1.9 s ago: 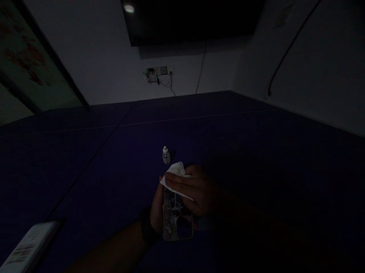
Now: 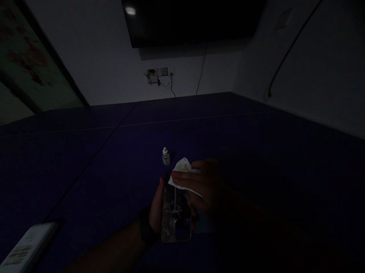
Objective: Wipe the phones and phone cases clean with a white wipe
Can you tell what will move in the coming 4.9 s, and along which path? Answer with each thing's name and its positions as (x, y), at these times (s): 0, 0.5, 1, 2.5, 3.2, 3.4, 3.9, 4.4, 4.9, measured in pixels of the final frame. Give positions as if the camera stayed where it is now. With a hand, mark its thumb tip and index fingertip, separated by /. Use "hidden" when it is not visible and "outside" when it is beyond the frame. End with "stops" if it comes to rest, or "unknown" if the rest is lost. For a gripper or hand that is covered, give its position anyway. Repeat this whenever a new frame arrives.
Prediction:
patterned phone case: (176, 209) (176, 209) (176, 209) (172, 199) (173, 199) (174, 198) (177, 200) (174, 197) (173, 197)
white wipe: (184, 175) (183, 175) (178, 182) (182, 177) (180, 175) (187, 167) (182, 171) (185, 170) (180, 184)
right hand: (185, 192)/(171, 183) (182, 190)/(170, 178) (180, 197)/(164, 186) (188, 188)/(172, 183) (187, 187)/(170, 180) (192, 179)/(176, 174) (188, 184)/(172, 172) (191, 183)/(175, 178) (186, 197)/(171, 189)

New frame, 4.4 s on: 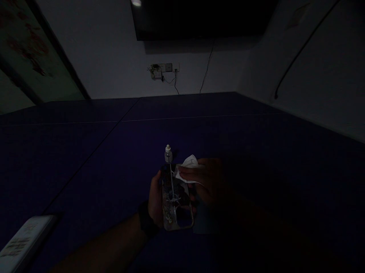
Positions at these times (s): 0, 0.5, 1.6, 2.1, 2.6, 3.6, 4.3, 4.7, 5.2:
white wipe: (188, 169) (183, 183) (182, 178) (185, 176) (189, 172) (182, 177) (179, 182) (179, 182) (183, 177)
left hand: (162, 170)/(186, 181) (162, 167)/(183, 173) (161, 168)/(185, 171) (158, 169)/(182, 169) (159, 168)/(184, 170) (162, 168)/(183, 170) stops
right hand: (194, 182)/(178, 177) (188, 196)/(173, 188) (189, 190)/(173, 180) (192, 190)/(175, 186) (191, 182)/(178, 178) (187, 199)/(178, 186) (186, 212)/(171, 189) (186, 212)/(171, 192) (190, 201)/(178, 188)

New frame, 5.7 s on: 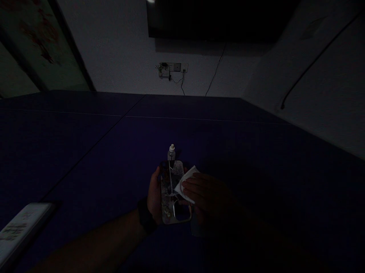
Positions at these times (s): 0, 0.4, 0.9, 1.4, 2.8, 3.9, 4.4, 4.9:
white wipe: (188, 184) (188, 183) (187, 185) (179, 185) (182, 181) (180, 188) (180, 184) (175, 189)
left hand: (164, 165)/(185, 169) (163, 165)/(185, 169) (162, 164)/(183, 170) (163, 167)/(182, 172) (167, 169)/(178, 178) (165, 167)/(182, 169) (165, 167)/(182, 173) (166, 168)/(181, 177)
right hand: (194, 206)/(181, 193) (194, 205)/(181, 192) (191, 215)/(178, 198) (184, 216)/(170, 194) (182, 210)/(168, 189) (186, 211)/(170, 202) (182, 208)/(169, 191) (179, 216)/(164, 196)

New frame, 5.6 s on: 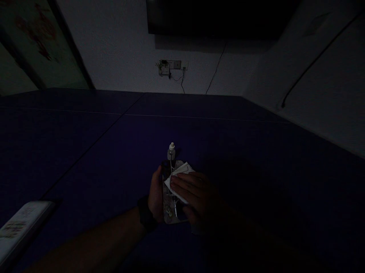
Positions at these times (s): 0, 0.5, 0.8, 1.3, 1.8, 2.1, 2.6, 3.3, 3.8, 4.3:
patterned phone case: (176, 193) (174, 192) (175, 192) (174, 192) (174, 187) (174, 189) (174, 185) (171, 185) (168, 184) (172, 187)
white wipe: (181, 181) (173, 187) (180, 182) (175, 183) (171, 200) (177, 192) (170, 207) (182, 200) (181, 196) (188, 188)
left hand: (163, 166)/(177, 172) (164, 165)/(179, 176) (164, 165)/(178, 172) (162, 166)/(179, 175) (164, 164)/(186, 177) (162, 164)/(183, 171) (163, 165)/(185, 176) (160, 162)/(185, 167) (159, 162)/(181, 163) (160, 162)/(181, 166)
right hand: (182, 207)/(168, 187) (177, 222)/(162, 195) (180, 211)/(168, 188) (177, 214)/(165, 189) (178, 238)/(162, 213) (179, 223)/(165, 202) (178, 245)/(160, 222) (191, 227)/(175, 216) (198, 234)/(177, 213) (192, 214)/(178, 194)

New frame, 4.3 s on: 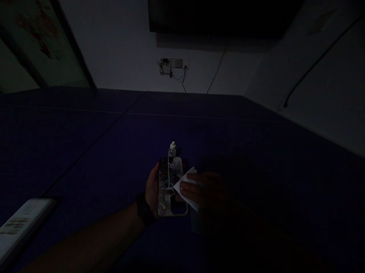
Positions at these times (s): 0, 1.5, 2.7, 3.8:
white wipe: (188, 187) (178, 192) (170, 211) (180, 195)
left hand: (160, 161)/(182, 166) (163, 162)/(184, 168) (166, 164)/(187, 179) (164, 162)/(184, 169)
right hand: (192, 213)/(179, 193) (184, 221)/(169, 199) (180, 248)/(162, 221) (189, 210)/(175, 195)

